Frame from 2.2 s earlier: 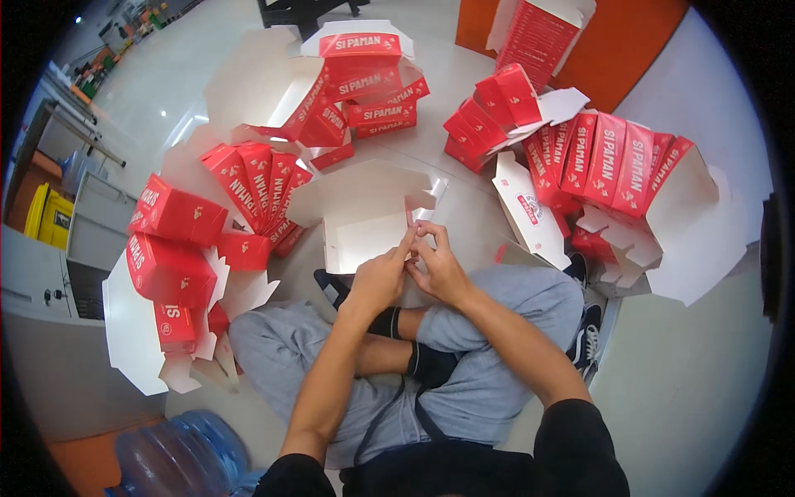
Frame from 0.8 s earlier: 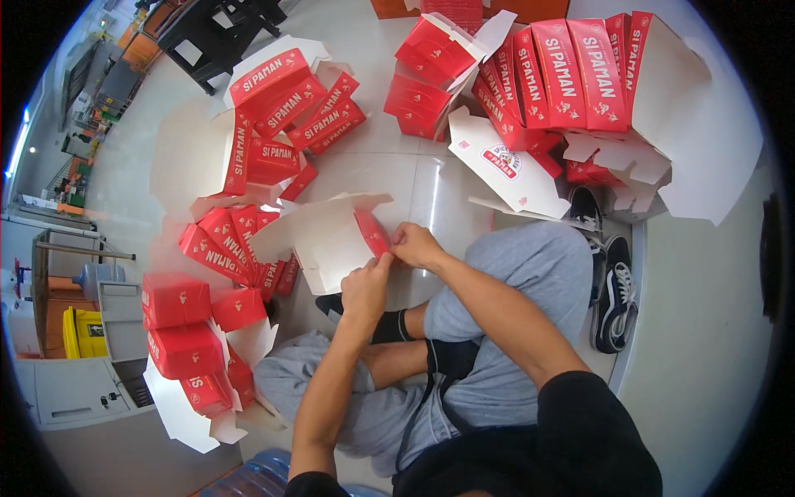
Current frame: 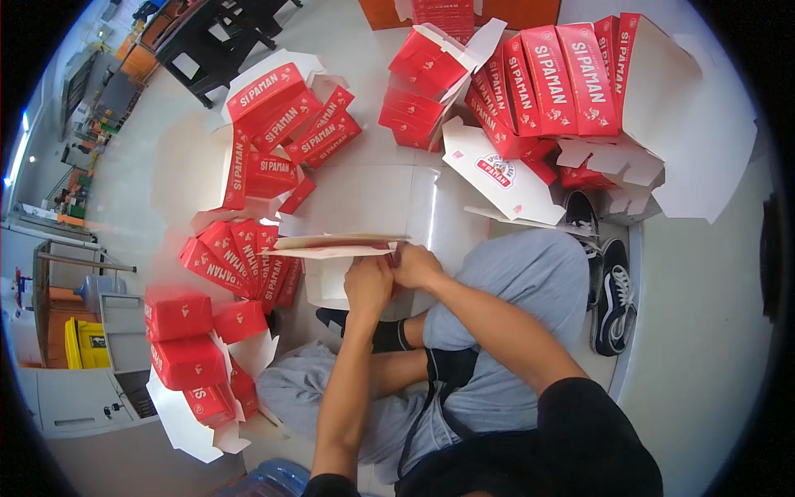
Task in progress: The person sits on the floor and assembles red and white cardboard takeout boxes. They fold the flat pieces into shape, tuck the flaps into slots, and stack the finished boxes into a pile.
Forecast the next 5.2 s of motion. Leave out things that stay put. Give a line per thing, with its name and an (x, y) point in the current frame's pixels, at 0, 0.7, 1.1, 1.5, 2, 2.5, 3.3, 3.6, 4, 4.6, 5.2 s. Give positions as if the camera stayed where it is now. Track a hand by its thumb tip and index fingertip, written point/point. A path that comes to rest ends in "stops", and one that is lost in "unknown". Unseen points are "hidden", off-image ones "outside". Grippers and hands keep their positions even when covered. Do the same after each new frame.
stack of nested red and white takeout boxes: (335, 267) (332, 268) (334, 268) (335, 264) (350, 259) (354, 262) (366, 253) (366, 253) (361, 252) hidden hidden
red and white takeout box: (432, 60) (432, 60) (432, 60) (432, 60) (432, 60) (432, 60) (435, 51) (420, 9) (376, 12) (368, 240) (340, 251)
red and white takeout box: (416, 81) (416, 81) (416, 81) (416, 81) (416, 81) (416, 81) (416, 81) (348, 27) (330, 185) stops
left hand: (383, 252)/(372, 251) (378, 251)/(372, 259) (385, 278)/(377, 269) (375, 280)/(367, 265) (320, 280)/(313, 271) (321, 283)/(318, 277) (331, 272)/(318, 268) (328, 273)/(319, 269) (328, 275)/(321, 266) (331, 270)/(327, 263) (385, 292)/(371, 247)
right hand: (385, 268)/(398, 259) (382, 257)/(387, 260) (379, 253)/(383, 258) (382, 255)/(389, 259) (387, 243)/(396, 243) (395, 248)/(401, 244) (436, 48)/(452, 28) (447, 36)/(442, 25) (419, 89)/(425, 76) (414, 285)/(410, 277) (395, 286)/(387, 279)

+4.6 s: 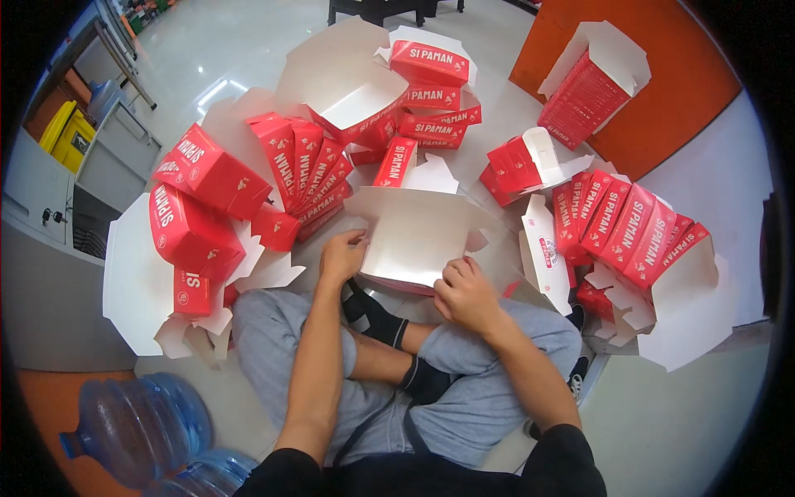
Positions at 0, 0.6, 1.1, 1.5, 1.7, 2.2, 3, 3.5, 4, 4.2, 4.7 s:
red and white takeout box: (414, 239) (393, 232) (388, 225) (378, 221) (375, 218) (374, 222) (355, 239) (355, 241) (376, 243) (373, 242) (390, 247)
left hand: (365, 240)/(362, 232) (417, 291)/(432, 248) (411, 283)/(430, 269) (407, 275)/(422, 266) (405, 274)/(417, 268) (401, 277)/(413, 269) (415, 255)/(406, 248) (415, 255)/(402, 257) (366, 231)/(357, 228) (341, 227)/(333, 225) (355, 238)/(348, 235)
right hand: (440, 299)/(443, 291) (426, 291)/(427, 281) (434, 264)/(443, 251) (414, 255)/(423, 251) (413, 257)/(418, 254) (411, 256)/(416, 254) (404, 276)/(413, 268) (412, 263)/(413, 261) (414, 254)/(417, 263) (415, 258)/(419, 263) (435, 257)/(441, 263)

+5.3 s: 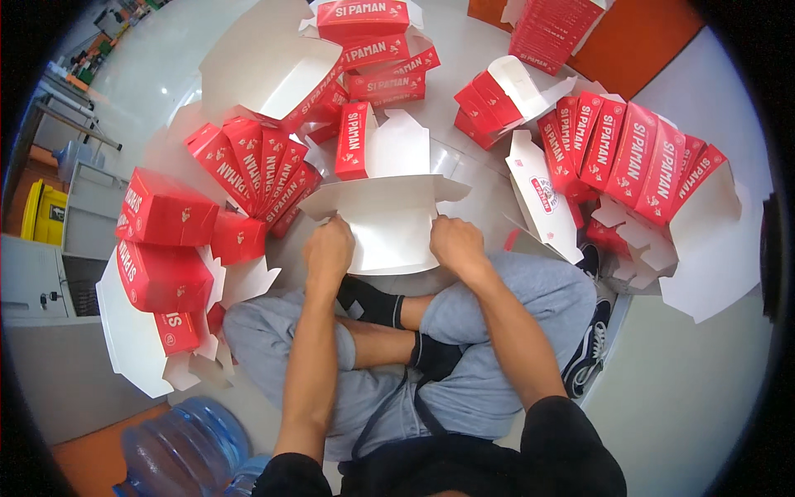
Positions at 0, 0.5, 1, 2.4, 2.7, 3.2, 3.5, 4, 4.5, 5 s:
red and white takeout box: (376, 144) (376, 144) (358, 138) (389, 214) (374, 210) (367, 204) (365, 205) (364, 209) (358, 221) (355, 227)
left hand: (341, 220)/(339, 232) (342, 221)/(336, 228) (347, 223)/(343, 226) (343, 231)/(336, 215) (399, 275)/(410, 228) (403, 256)/(427, 226) (411, 256)/(422, 238) (405, 269)/(421, 254) (424, 229)/(408, 223) (422, 231)/(408, 230)
right hand: (440, 231)/(443, 234) (408, 148)/(424, 153) (355, 150)/(355, 145) (432, 277)/(416, 269) (427, 267)/(414, 258) (425, 236)/(430, 219) (423, 235)/(426, 226) (423, 239)/(428, 229) (425, 237)/(431, 225) (431, 226)/(434, 222)

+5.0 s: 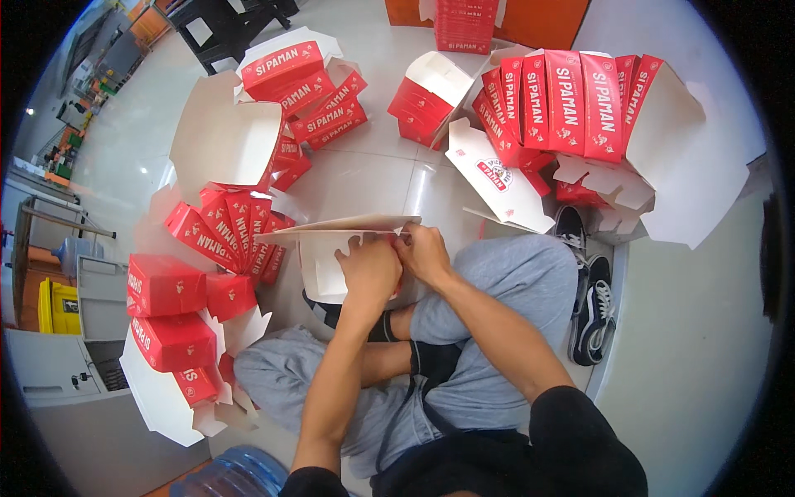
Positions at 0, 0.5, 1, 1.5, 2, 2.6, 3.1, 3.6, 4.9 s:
red and white takeout box: (330, 258) (334, 249) (352, 253) (354, 250) (363, 248) hidden hidden hidden hidden
red and white takeout box: (665, 121) (665, 121) (665, 121) (665, 121) (672, 107) (337, 262) (344, 234) (333, 230) (307, 222)
left hand: (388, 246)/(377, 248) (395, 239)/(386, 241) (308, 264)/(302, 255) (306, 263)/(300, 255) (310, 250)/(316, 257) (312, 249)/(324, 255) (310, 259)/(313, 256) (303, 255)/(305, 259) (352, 256)/(361, 221)
right hand: (397, 238)/(401, 233) (403, 234)/(405, 235) (397, 246)/(408, 251) (420, 222)/(434, 227) (634, 110)/(638, 117) (442, 330)/(403, 327) (398, 280)/(384, 276) (388, 269)/(385, 262) (370, 227)/(369, 208)

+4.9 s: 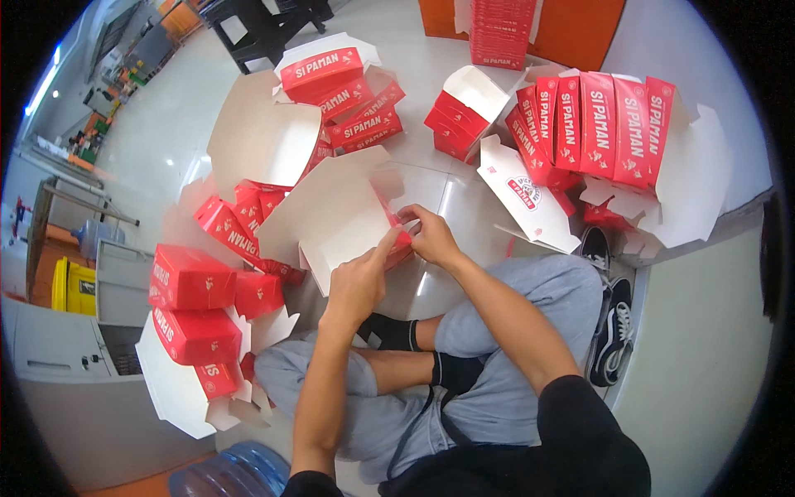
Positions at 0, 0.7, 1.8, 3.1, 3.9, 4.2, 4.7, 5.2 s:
red and white takeout box: (342, 226) (355, 225) (348, 250) (371, 251) (383, 252) (383, 252) (368, 259) hidden
red and white takeout box: (661, 134) (661, 134) (661, 134) (661, 134) (661, 134) (661, 134) (499, 152) (355, 280)
left hand: (385, 263)/(396, 229) (390, 277)/(405, 255) (404, 246)/(387, 233) (327, 251)/(322, 256) (334, 260)/(328, 258) (335, 262)/(330, 258) (331, 251)/(323, 244) (353, 275)/(343, 260)
right hand: (402, 236)/(402, 217) (410, 251)/(414, 236) (402, 248)/(406, 243) (414, 242)/(421, 236) (424, 234)/(440, 242) (490, 192)/(502, 177) (578, 157)/(577, 144) (416, 218)/(390, 186)

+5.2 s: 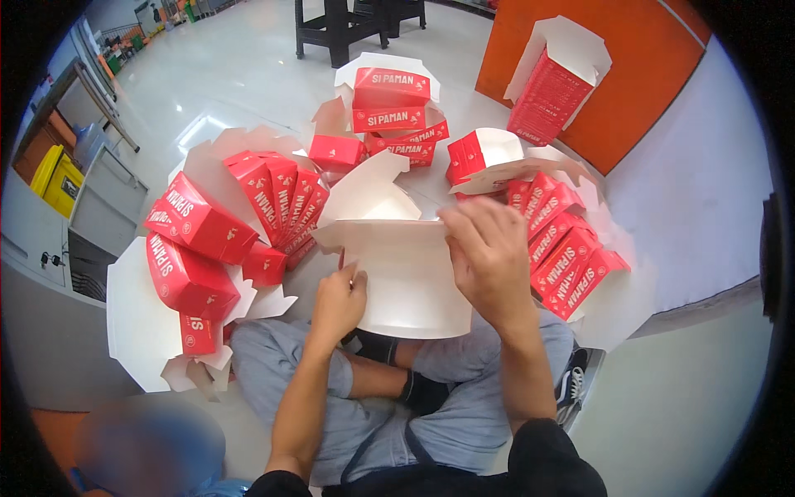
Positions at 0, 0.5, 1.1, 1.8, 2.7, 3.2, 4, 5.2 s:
red and white takeout box: (407, 276) (378, 248) (375, 242) (377, 246) (386, 249) (381, 247) (352, 240) hidden
red and white takeout box: (518, 298) (518, 298) (518, 298) (518, 298) (518, 298) (515, 296) (440, 290) (371, 231)
left hand: (366, 276)/(358, 261) (336, 261)/(324, 256) (418, 291)/(429, 272) (410, 294)/(423, 278) (329, 256)/(329, 241) (335, 255)/(330, 235) (394, 287)/(383, 249) (325, 248)/(319, 244)
right hand: (461, 242)/(456, 210) (428, 258)/(430, 248) (425, 270)/(425, 246) (422, 272)/(428, 252) (426, 257)/(433, 237) (516, 311)/(529, 289) (514, 257)/(505, 237) (433, 249)/(427, 235)

